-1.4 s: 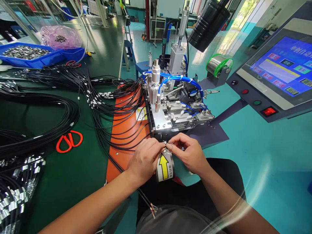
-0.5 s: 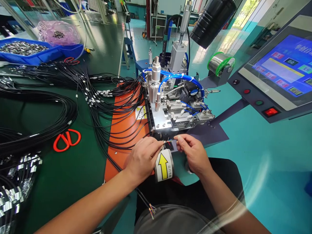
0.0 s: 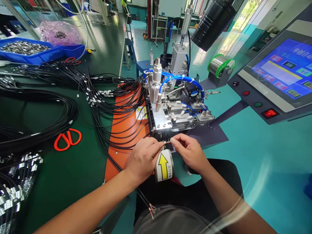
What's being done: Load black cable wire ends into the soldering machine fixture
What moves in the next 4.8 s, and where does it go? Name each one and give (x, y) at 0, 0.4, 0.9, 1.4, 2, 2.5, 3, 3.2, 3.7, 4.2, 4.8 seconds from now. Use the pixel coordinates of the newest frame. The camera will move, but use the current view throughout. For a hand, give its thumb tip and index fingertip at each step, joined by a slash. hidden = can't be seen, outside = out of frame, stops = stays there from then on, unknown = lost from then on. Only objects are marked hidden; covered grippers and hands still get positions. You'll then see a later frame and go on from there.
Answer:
left hand: (162, 148)/(165, 145) (161, 147)/(165, 144) (156, 147)/(163, 144) (155, 146)/(163, 144) (155, 146)/(162, 144) (156, 146)/(162, 144) stops
right hand: (172, 140)/(171, 144) (172, 139)/(171, 145) (170, 139)/(169, 144) (169, 140)/(168, 144) (169, 139)/(168, 144) (169, 140)/(167, 144) (171, 141)/(167, 148) (168, 144)/(165, 149) (168, 143)/(167, 147) (170, 142)/(169, 146) (169, 139)/(168, 143)

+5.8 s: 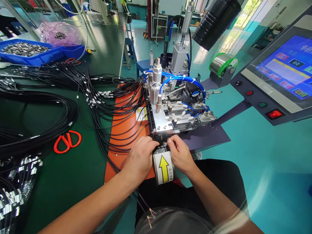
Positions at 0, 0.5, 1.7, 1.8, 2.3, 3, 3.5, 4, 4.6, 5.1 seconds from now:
black cable with stripped wires: (143, 199) (143, 199) (128, 151) (128, 153) stops
left hand: (152, 147)/(160, 146) (153, 148)/(157, 147) (166, 154)/(170, 153) (165, 153)/(167, 152) (165, 153)/(166, 152) (164, 153)/(164, 153) (163, 153)/(163, 154) (164, 153)/(164, 155) (164, 152)/(162, 153) (164, 151)/(164, 152)
right hand: (169, 140)/(170, 146) (169, 138)/(170, 147) (173, 154)/(173, 148) (174, 154)/(175, 145) (179, 153)/(175, 145) (178, 155)/(174, 146) (178, 156)/(173, 146) (176, 153)/(172, 147) (171, 149)/(168, 149) (171, 149)/(172, 146)

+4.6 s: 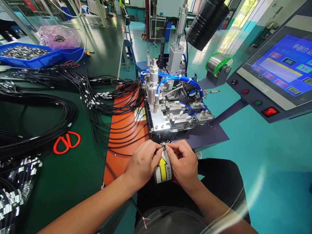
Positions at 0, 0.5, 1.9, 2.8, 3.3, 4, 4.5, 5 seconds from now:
left hand: (162, 151)/(161, 152) (162, 150)/(162, 151) (162, 152)/(164, 152) (163, 152)/(163, 153) (162, 151)/(162, 152) (154, 148)/(162, 145) stops
right hand: (169, 148)/(166, 148) (168, 147)/(169, 145) (167, 146)/(168, 147) (171, 147)/(170, 143) (171, 141)/(171, 147) (167, 140)/(167, 145) stops

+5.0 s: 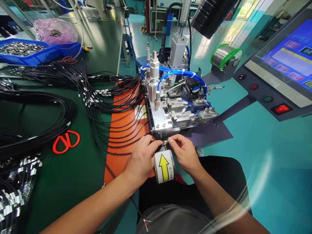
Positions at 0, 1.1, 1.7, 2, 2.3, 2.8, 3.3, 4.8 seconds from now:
black cable with stripped wires: (136, 207) (136, 207) (136, 207) (136, 207) (136, 207) (136, 207) (136, 207) (113, 175)
left hand: (156, 147)/(163, 144) (155, 147)/(162, 144) (156, 148)/(163, 144) (156, 148)/(162, 144) (156, 148)/(162, 144) (156, 148)/(163, 144) (155, 147)/(163, 144) (159, 157)/(161, 153)
right hand: (169, 139)/(168, 143) (169, 139)/(168, 144) (172, 141)/(168, 147) (169, 145)/(166, 149) (168, 145)/(168, 151) (171, 142)/(170, 146) (171, 139)/(171, 143) (123, 227)/(127, 222)

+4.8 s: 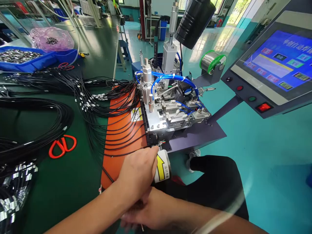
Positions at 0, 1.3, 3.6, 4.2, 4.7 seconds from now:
red-handled scissors: (62, 144) (62, 144) (41, 162) (193, 158) (184, 159)
black cable with stripped wires: (109, 177) (122, 156) (157, 165) (125, 151) (126, 151)
left hand: (154, 157)/(157, 154) (159, 152)/(157, 154) (161, 160)/(161, 150) (158, 156)/(164, 156) (159, 156)/(164, 157)
right hand: (119, 227)/(123, 222) (173, 153)/(171, 146) (75, 166)/(68, 167) (189, 161)/(193, 158) (183, 160)/(188, 158)

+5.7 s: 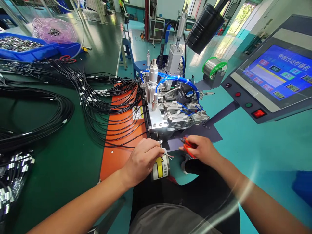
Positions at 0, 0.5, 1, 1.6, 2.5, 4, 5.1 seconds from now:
red-handled scissors: (189, 147) (177, 140) (180, 136) stops
right hand: (182, 146)/(190, 150) (180, 141)/(178, 138) (177, 151)/(172, 143) (171, 155)/(166, 147) (171, 150)/(166, 143) (165, 149)/(167, 147) (161, 143)/(162, 144)

